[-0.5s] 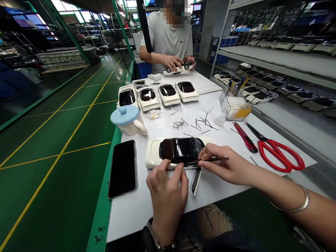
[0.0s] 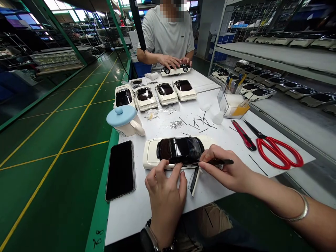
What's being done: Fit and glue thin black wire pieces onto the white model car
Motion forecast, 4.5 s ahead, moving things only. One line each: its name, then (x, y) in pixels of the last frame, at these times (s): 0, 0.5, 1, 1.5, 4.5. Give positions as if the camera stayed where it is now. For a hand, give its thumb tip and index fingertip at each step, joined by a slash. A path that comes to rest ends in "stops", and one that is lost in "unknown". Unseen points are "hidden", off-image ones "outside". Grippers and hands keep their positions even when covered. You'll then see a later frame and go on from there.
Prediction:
white model car: (178, 152) (179, 151) (179, 151) (179, 153) (186, 156)
black metal tweezers: (214, 162) (211, 163) (210, 169) (192, 155) (323, 218)
left hand: (180, 173)/(181, 165) (180, 172)/(182, 164) (180, 173)/(181, 166) (178, 173)/(182, 169) (167, 173)/(172, 168)
right hand: (203, 163)/(208, 166) (200, 163)/(205, 166) (200, 170)/(206, 174) (189, 157)/(192, 157) (231, 195)/(248, 200)

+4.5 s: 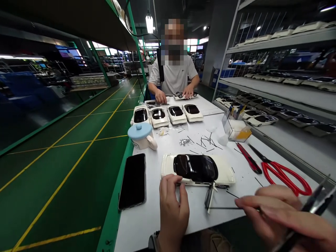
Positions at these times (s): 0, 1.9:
left hand: (179, 185)/(183, 180) (181, 181)/(174, 154)

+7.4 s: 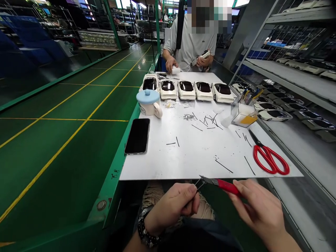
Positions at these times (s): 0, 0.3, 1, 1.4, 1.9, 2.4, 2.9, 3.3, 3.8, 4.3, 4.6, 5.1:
black metal tweezers: (197, 187) (199, 190) (204, 199) (195, 190) (199, 193) (199, 189) (192, 186) (193, 188) (191, 184) (195, 187) (196, 189) (192, 189)
red utility knife: (227, 186) (231, 178) (240, 200) (236, 195) (240, 183) (234, 199) (234, 194) (246, 187) (237, 193) (243, 193) (244, 184) (241, 183)
left hand: (198, 184)/(195, 211) (206, 203)/(195, 234) (204, 192)/(206, 223) (201, 191)/(201, 197) (203, 198)/(203, 202) (196, 191)/(202, 190) (193, 187)/(194, 192) (196, 189)/(196, 199) (193, 182)/(196, 193) (197, 183)/(199, 202) (199, 184)/(200, 204) (192, 177)/(197, 199)
right hand: (230, 190)/(230, 187) (236, 180)/(239, 177) (240, 203)/(241, 201) (235, 200)/(240, 197) (238, 185)/(242, 187) (232, 202)/(237, 200) (232, 197)/(239, 197) (242, 191)/(246, 191) (233, 194)/(237, 194) (236, 194)/(240, 193) (234, 190)/(239, 191) (234, 191)/(236, 192)

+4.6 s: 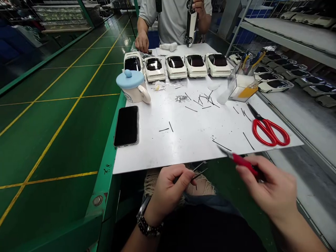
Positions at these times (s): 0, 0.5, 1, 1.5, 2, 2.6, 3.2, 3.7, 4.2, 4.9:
black metal tweezers: (191, 174) (187, 175) (187, 173) (190, 168) (188, 167) (184, 179) (181, 186) (182, 184) (185, 168) (191, 167)
red utility knife: (242, 162) (239, 162) (228, 159) (223, 162) (221, 168) (216, 169) (220, 159) (221, 160) (223, 161) (228, 155)
left hand: (193, 169)/(196, 188) (186, 163)/(193, 183) (185, 163)/(195, 179) (190, 167)/(196, 180) (187, 165)/(197, 182) (187, 164)/(197, 192) (189, 165)/(190, 180) (189, 164)/(185, 181) (189, 165)/(187, 174) (193, 168)/(195, 164)
right hand: (232, 169)/(237, 169) (231, 171)/(234, 171) (225, 168)/(230, 168) (223, 166)/(230, 167) (222, 169)/(228, 168) (219, 172)/(224, 170) (216, 168)/(219, 168) (216, 168)/(220, 171) (217, 168)/(221, 170) (223, 161)/(232, 166)

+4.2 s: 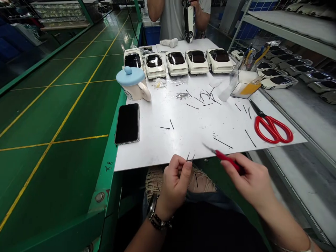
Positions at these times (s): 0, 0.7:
red utility knife: (225, 158) (230, 152)
left hand: (190, 162)/(189, 171) (195, 165)/(197, 161)
right hand: (219, 165)/(222, 167) (225, 158)/(234, 163)

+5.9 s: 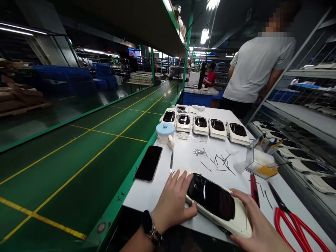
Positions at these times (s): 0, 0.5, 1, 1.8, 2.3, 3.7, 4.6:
white model car: (213, 200) (208, 190) (206, 188) (207, 183) (207, 183) (207, 183) (209, 180)
black metal tweezers: (172, 160) (172, 160) hidden hidden (223, 218) (242, 229) (272, 198)
left hand: (192, 204)/(193, 176) (194, 187)/(193, 171) (195, 158)/(190, 157) (170, 163)/(173, 160) (209, 244)/(209, 249) (199, 191)/(200, 194) (215, 195)/(218, 196)
right hand: (234, 229)/(232, 195) (228, 207)/(231, 186) (225, 204)/(229, 187) (242, 211)/(245, 201) (225, 226)/(221, 217) (230, 216)/(234, 222) (247, 187)/(251, 187)

